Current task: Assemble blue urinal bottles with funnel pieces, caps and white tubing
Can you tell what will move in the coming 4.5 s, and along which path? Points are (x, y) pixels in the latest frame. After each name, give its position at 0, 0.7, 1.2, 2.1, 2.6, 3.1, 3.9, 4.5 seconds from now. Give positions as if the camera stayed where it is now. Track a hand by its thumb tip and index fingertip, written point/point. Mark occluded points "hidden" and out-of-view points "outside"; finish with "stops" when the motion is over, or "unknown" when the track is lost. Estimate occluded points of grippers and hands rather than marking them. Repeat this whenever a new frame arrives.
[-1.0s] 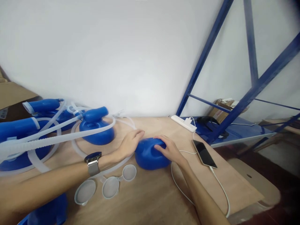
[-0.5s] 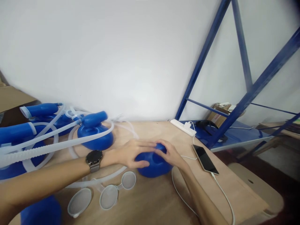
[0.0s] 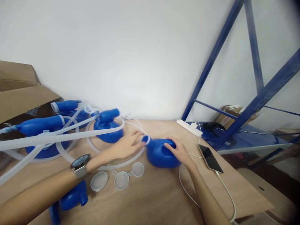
blue urinal bottle: (163, 153) (161, 152) (161, 154) (162, 154) (167, 149) stops
blue funnel piece with handle: (70, 198) (70, 198) (70, 198) (113, 171) (133, 158) (146, 143) (151, 163) (149, 153)
white round cap with strap: (99, 181) (100, 172) (127, 148) hidden hidden (131, 136) (134, 159) (139, 149)
left hand: (145, 142)/(146, 135) (98, 183)/(110, 176) (132, 142)/(135, 144) unknown
right hand: (165, 143)/(165, 140) (165, 142)/(165, 139) (165, 144)/(165, 140) (166, 143)/(166, 139) (124, 178)/(128, 141) (149, 150)/(147, 138) unknown

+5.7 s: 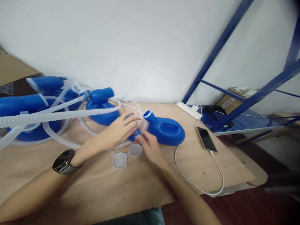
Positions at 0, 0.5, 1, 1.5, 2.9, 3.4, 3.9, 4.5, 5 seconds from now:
blue funnel piece with handle: (133, 133) (134, 133) (133, 129) (133, 128) (120, 127) (123, 125) (127, 122) stops
white round cap with strap: (137, 131) hidden hidden hidden (110, 128) hidden hidden (120, 125) (120, 125)
white corrugated tube with connector cap: (61, 115) (61, 115) (61, 115) (61, 115) (61, 115) (61, 115) outside (54, 72) (102, 84)
left hand: (136, 129)/(138, 130) (135, 131)/(137, 130) (137, 132)/(137, 133) (131, 134)/(137, 127) (119, 123)/(111, 125) unknown
right hand: (137, 134)/(137, 142) (136, 135)/(137, 141) (138, 137)/(138, 141) (140, 133)/(139, 131) (126, 130)/(126, 129) (117, 101)/(122, 98) (130, 89)/(131, 87) (182, 86)/(182, 88) (268, 84)/(273, 86)

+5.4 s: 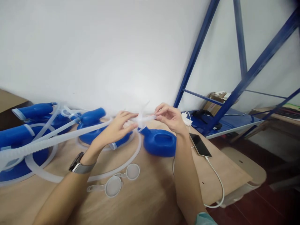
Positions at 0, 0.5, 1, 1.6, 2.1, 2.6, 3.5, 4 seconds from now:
blue urinal bottle: (159, 142) (159, 142) (156, 146) (157, 147) (157, 148) (159, 150) stops
white corrugated tube with connector cap: (77, 133) (67, 130) (73, 136) (80, 137) (76, 140) (69, 144) (65, 146) (72, 141)
left hand: (136, 124)/(139, 115) (127, 124)/(129, 116) (137, 135)/(139, 126) (134, 142)/(143, 133) (143, 138)/(137, 138) (145, 139)/(140, 127) (142, 134)/(139, 132) (142, 132)/(142, 132)
right hand: (156, 118)/(158, 117) (150, 133)/(148, 121) (149, 140)/(148, 132) (150, 144)/(147, 134) (150, 145)/(148, 135) (150, 144)/(148, 135) (151, 140)/(151, 132) (151, 139)/(152, 133)

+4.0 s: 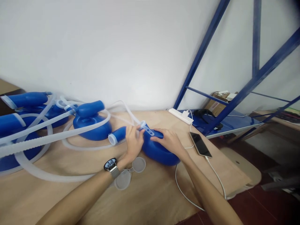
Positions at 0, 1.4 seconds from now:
right hand: (151, 136)/(152, 130) (151, 130)/(152, 130)

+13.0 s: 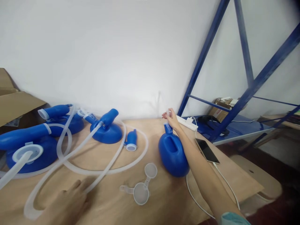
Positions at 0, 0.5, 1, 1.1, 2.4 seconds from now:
white corrugated tube with connector cap: (101, 177) (116, 163) (120, 175) (144, 182) (85, 104)
left hand: (86, 201)/(87, 205) (104, 189)/(125, 186) unknown
right hand: (165, 115)/(167, 112) (164, 119)/(161, 119) (164, 121)/(159, 120) (164, 121)/(159, 120) (172, 117)/(169, 118)

